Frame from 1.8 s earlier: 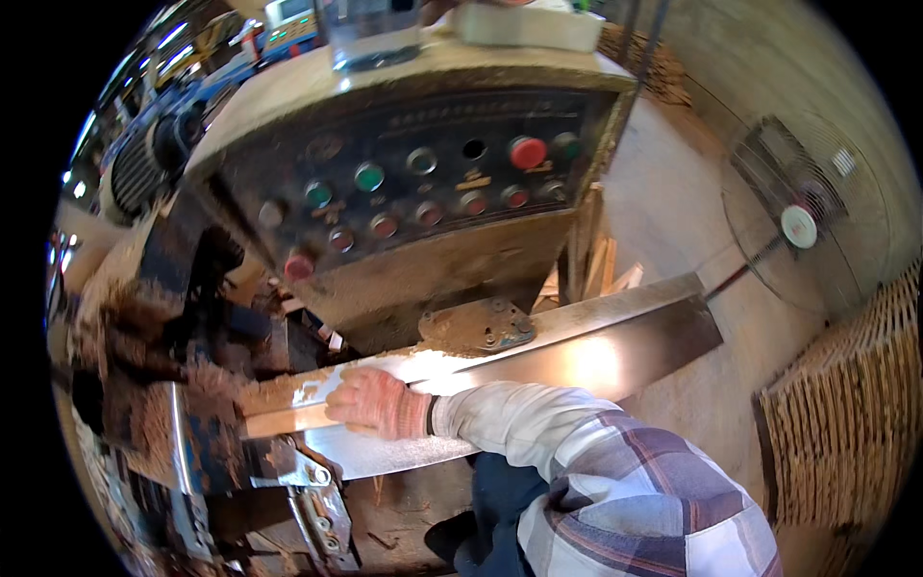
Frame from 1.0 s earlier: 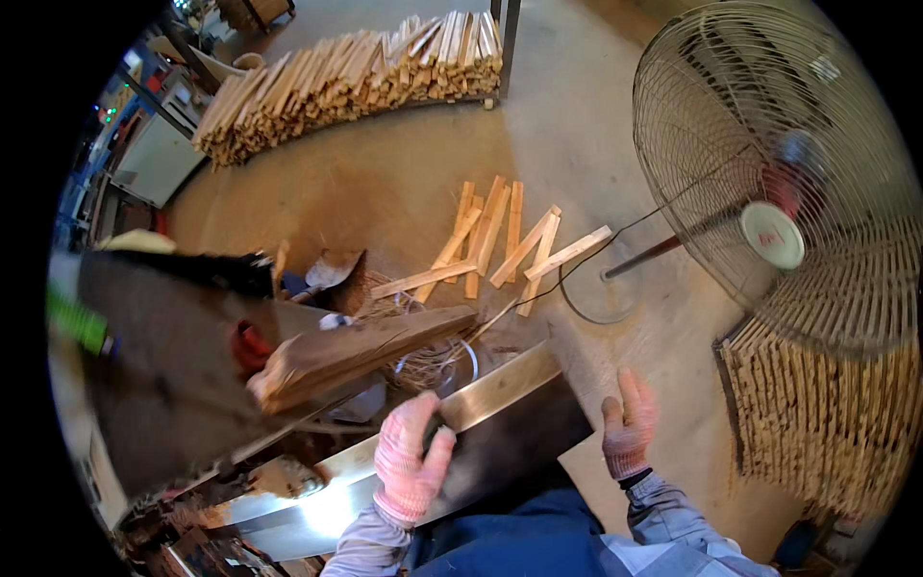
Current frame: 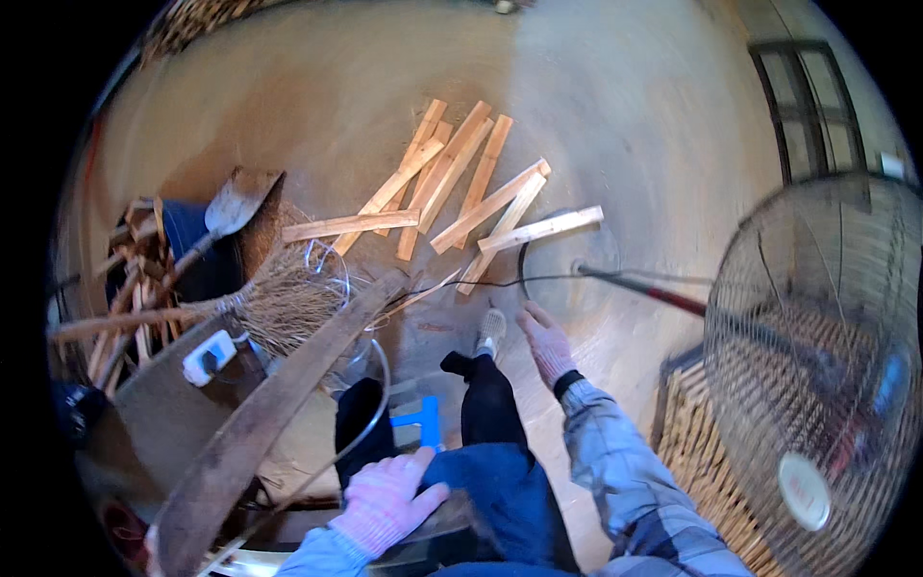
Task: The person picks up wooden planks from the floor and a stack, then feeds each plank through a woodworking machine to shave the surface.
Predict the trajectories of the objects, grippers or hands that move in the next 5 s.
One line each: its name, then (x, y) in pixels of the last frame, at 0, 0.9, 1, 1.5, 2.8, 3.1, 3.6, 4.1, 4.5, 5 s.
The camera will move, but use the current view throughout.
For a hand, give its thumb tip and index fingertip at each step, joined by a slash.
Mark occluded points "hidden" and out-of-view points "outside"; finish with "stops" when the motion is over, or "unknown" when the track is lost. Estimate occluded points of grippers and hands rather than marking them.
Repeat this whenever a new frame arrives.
bunch of wooden planks: (454, 188) (453, 184) (447, 186) (452, 180) (477, 189) (502, 118) (484, 113) (381, 115) hidden outside
left hand: (445, 493)/(427, 455) (369, 214)/(348, 238) (363, 213)/(337, 242) (372, 203)/(347, 185) (470, 194)/(463, 187) (486, 155)/(463, 119) (484, 139)/(412, 56) unknown
right hand: (520, 315)/(528, 306) (517, 237)/(529, 258) (512, 234)/(532, 259) (481, 201)/(490, 192) (492, 199)/(483, 201) (520, 148)/(504, 141) (540, 114)/(508, 87) (414, 176)/(369, 86) unknown

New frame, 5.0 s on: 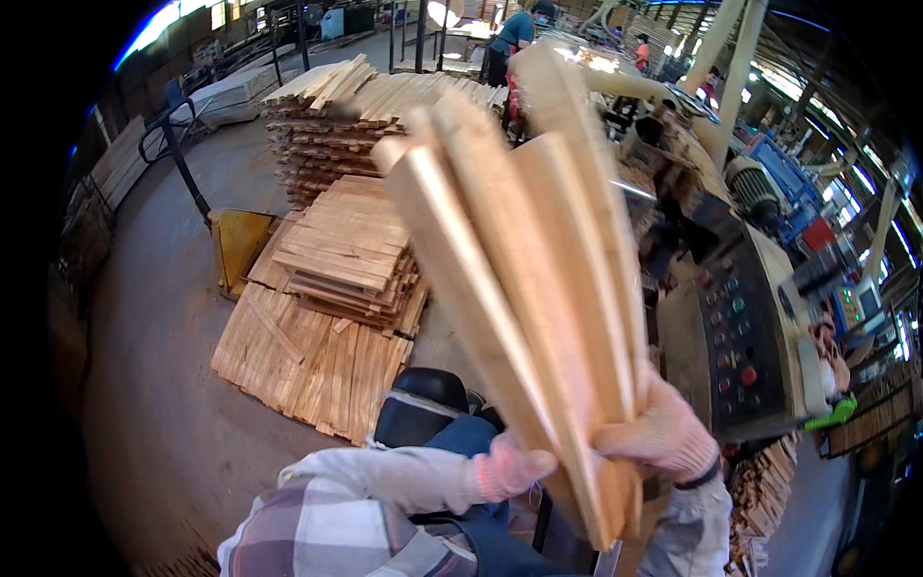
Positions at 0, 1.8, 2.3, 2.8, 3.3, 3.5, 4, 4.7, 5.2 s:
wooden plank: hidden (506, 216) (561, 215) (562, 217) (534, 226) (532, 209) (560, 211) (564, 214) (577, 218)
wooden plank: hidden (517, 254) (556, 256) (557, 265) (533, 259) (529, 240) (551, 233) (557, 239) (558, 262)
left hand: (546, 464)/(572, 420) (488, 388)/(485, 387) (421, 354)/(412, 350) (401, 400)/(390, 406) (409, 305)/(408, 309) (464, 288)/(467, 288) (484, 347)/(483, 343) (497, 342)/(495, 339) (558, 301)/(562, 295)
right hand: (596, 440)/(610, 374) (519, 279)/(529, 272) (551, 285)/(564, 281) (546, 283)/(562, 294) (539, 287)/(545, 282) (532, 266)/(539, 262) (549, 261)/(564, 263) (549, 262)/(571, 264) (567, 287)/(586, 277)

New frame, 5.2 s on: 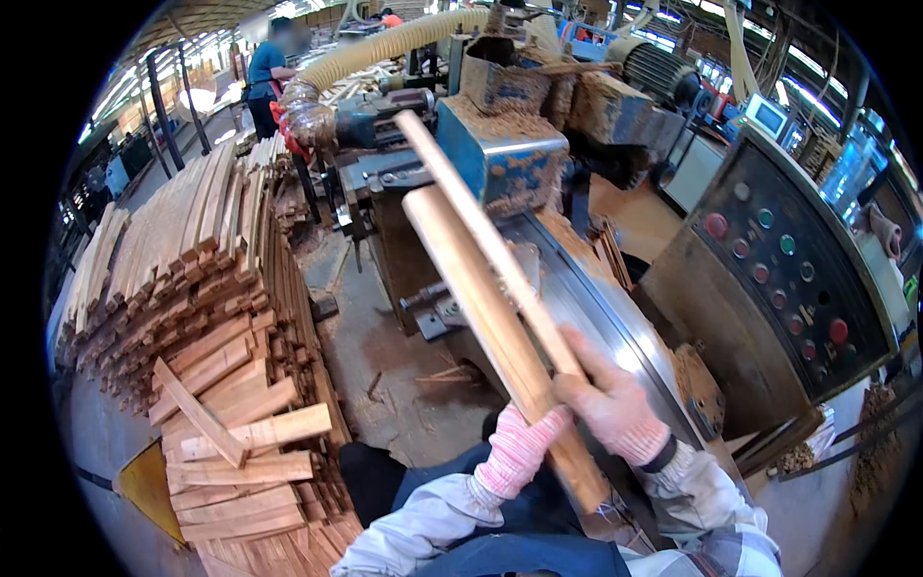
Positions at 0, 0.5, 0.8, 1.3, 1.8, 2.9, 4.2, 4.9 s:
wooden plank: (493, 248) (607, 331) (594, 304) (600, 314) (545, 240) hidden hidden hidden
wooden plank: (505, 339) (438, 363) (406, 358) (398, 363) (427, 314) (565, 270) hidden hidden
wooden plank: (198, 414) (198, 414) (198, 414) (198, 414) (198, 414) (194, 414) (616, 337) (552, 249)
left hand: (560, 415)/(544, 381) (463, 398)/(464, 379) (433, 386)/(429, 368) (414, 379)/(413, 362) (449, 332)/(451, 330) (222, 418)/(195, 429) (305, 449)/(320, 475) (269, 454)/(280, 446)
right hand: (565, 390)/(572, 339) (646, 427)/(647, 398) (601, 341)/(599, 317) (645, 422)/(644, 394) (550, 281)/(551, 246) (607, 279)/(614, 252) (688, 421)/(682, 418) (577, 243)/(579, 232)

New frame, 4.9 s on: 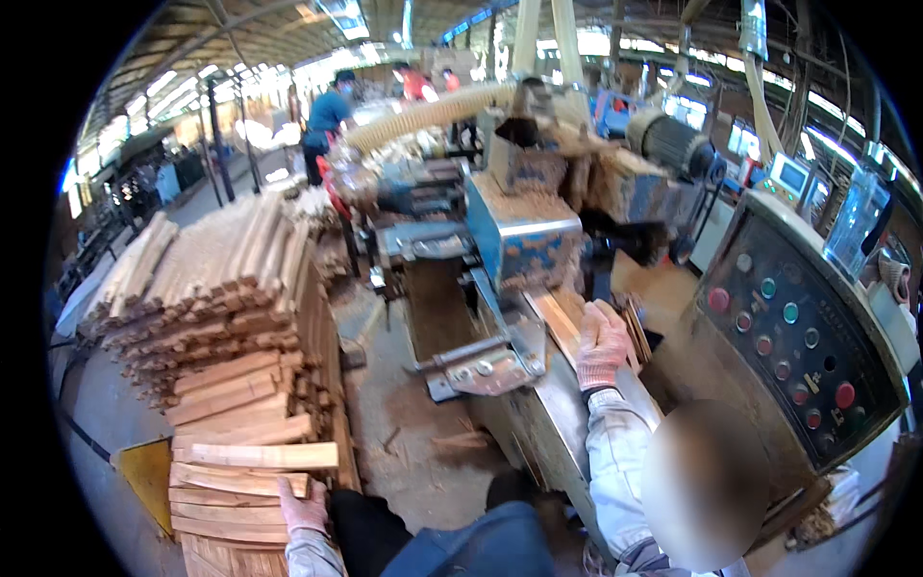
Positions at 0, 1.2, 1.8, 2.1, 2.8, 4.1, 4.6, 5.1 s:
wooden plank: (565, 329) (549, 306) (549, 306) (549, 306) (549, 306) hidden hidden hidden
wooden plank: (238, 480) (249, 482) (252, 489) (214, 461) (605, 478) (588, 376) (605, 410) (605, 410)
pale wooden plank: (264, 456) (264, 456) (264, 456) (264, 456) (264, 456) (282, 456) (387, 464) (702, 364)
long wooden-handled brush: hidden (639, 141) (738, 341) (646, 130) (592, 154) stops
left hand: (276, 479)/(288, 475) (274, 480)/(284, 475) (262, 493)/(279, 488) (273, 496)/(287, 495) (573, 564)/(578, 536) (323, 446)/(333, 446) (533, 524)/(524, 498) (720, 409)/(711, 355)
right hand: (587, 323)/(590, 313) (689, 143)/(681, 148) (841, 313)/(819, 310) (697, 124)/(684, 132) outside/(641, 557) (636, 407)/(632, 396) (545, 535)/(553, 483) (637, 497)/(697, 452)

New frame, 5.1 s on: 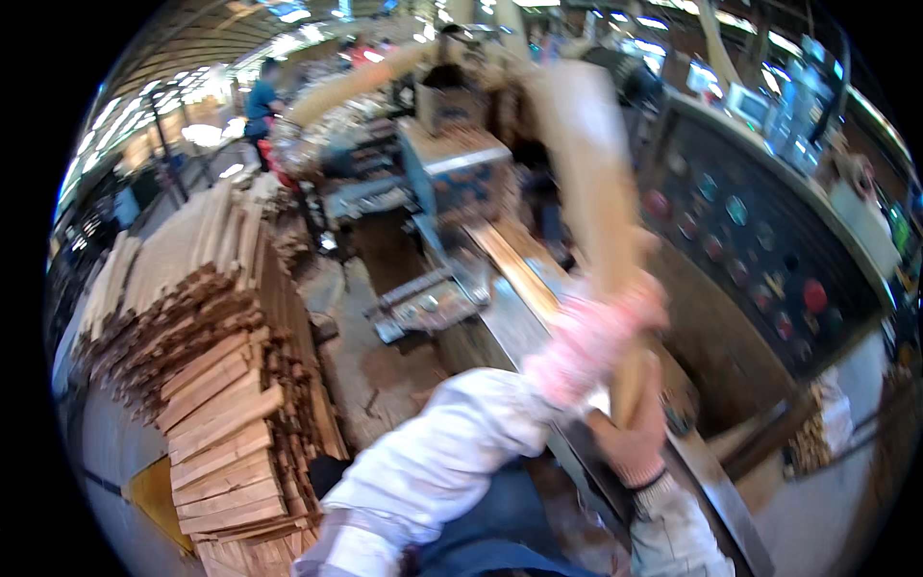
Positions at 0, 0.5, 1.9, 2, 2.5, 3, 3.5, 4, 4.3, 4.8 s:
pale wooden plank: (606, 238) (612, 168) (489, 247) (431, 250) hidden hidden hidden hidden hidden hidden
wooden plank: (226, 421) (226, 421) (226, 421) (226, 421) (214, 423) (553, 365) (542, 306) (470, 245) (453, 244) hidden
wooden plank: hidden (205, 387) (205, 387) (205, 387) (205, 387) (221, 386) (228, 389) (243, 371) (390, 312) (600, 388)
wooden plank: hidden hidden hidden hidden hidden hidden hidden (217, 332) (353, 289) (652, 388)
left hand: (652, 297)/(641, 247) (643, 195)/(641, 174) (241, 495)/(215, 490) (247, 490)/(221, 473) (223, 468)/(220, 449) (210, 390)/(209, 370) (224, 406)/(210, 382) (242, 336)/(240, 319) (373, 283)/(385, 275) (380, 358)/(339, 318)
right hand: (599, 414)/(654, 361) (559, 305)/(611, 263) (520, 232)/(526, 212) (467, 248)/(467, 225) (291, 408)/(265, 392) (624, 494)/(642, 454) (614, 399)/(612, 376) (488, 260)/(500, 231) (475, 458)/(499, 373) (666, 504)/(700, 462)

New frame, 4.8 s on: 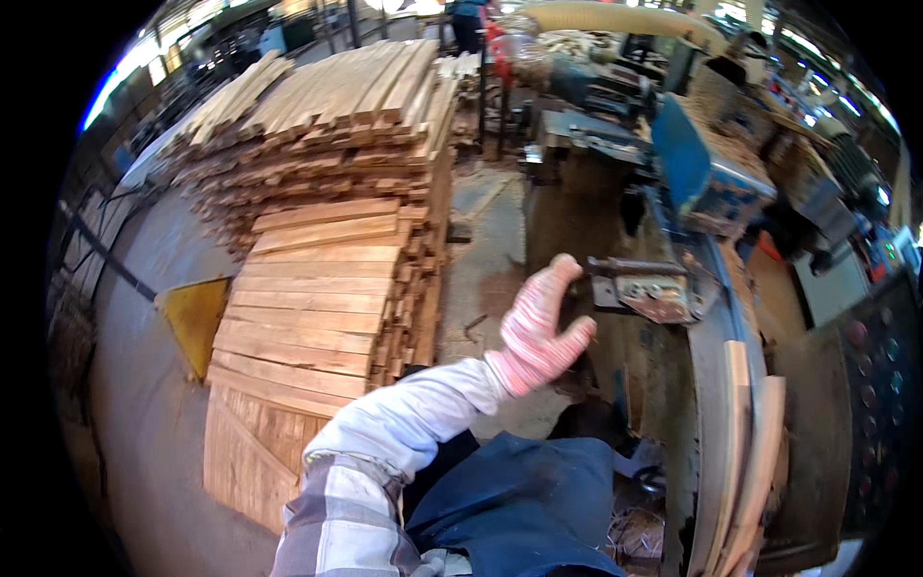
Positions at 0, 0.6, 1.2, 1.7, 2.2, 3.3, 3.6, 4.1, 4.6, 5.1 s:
wooden plank: (730, 447) (731, 326) (708, 257) hidden hidden hidden hidden hidden hidden hidden
wooden plank: (759, 469) (838, 326) (778, 308) (734, 439) (727, 301) hidden hidden hidden hidden hidden
wooden plank: (326, 232) (320, 237) (317, 240) (351, 271) (319, 294) (741, 431) (737, 338) (736, 340) (736, 325) (716, 271)
wooden plank: hidden hidden hidden hidden (324, 301) (827, 406) (846, 303) (873, 319) (845, 316) (808, 199)
left hand: (580, 324)/(565, 259) (367, 232)/(356, 203) (350, 249)/(340, 223) (355, 294)/(349, 252) (326, 318)/(320, 275) (595, 356)/(611, 305) (329, 345)/(298, 317) (294, 365)/(289, 386) (283, 364)/(295, 367) (274, 375)/(286, 380)
right hand: (709, 572)/(751, 551) (785, 400)/(820, 391) (733, 436)/(775, 408) (701, 556)/(722, 540) (745, 349)/(753, 336) (736, 529)/(775, 513) (764, 419)/(799, 405) (770, 413)/(804, 404) (760, 418)/(796, 407) (739, 279)/(758, 280)

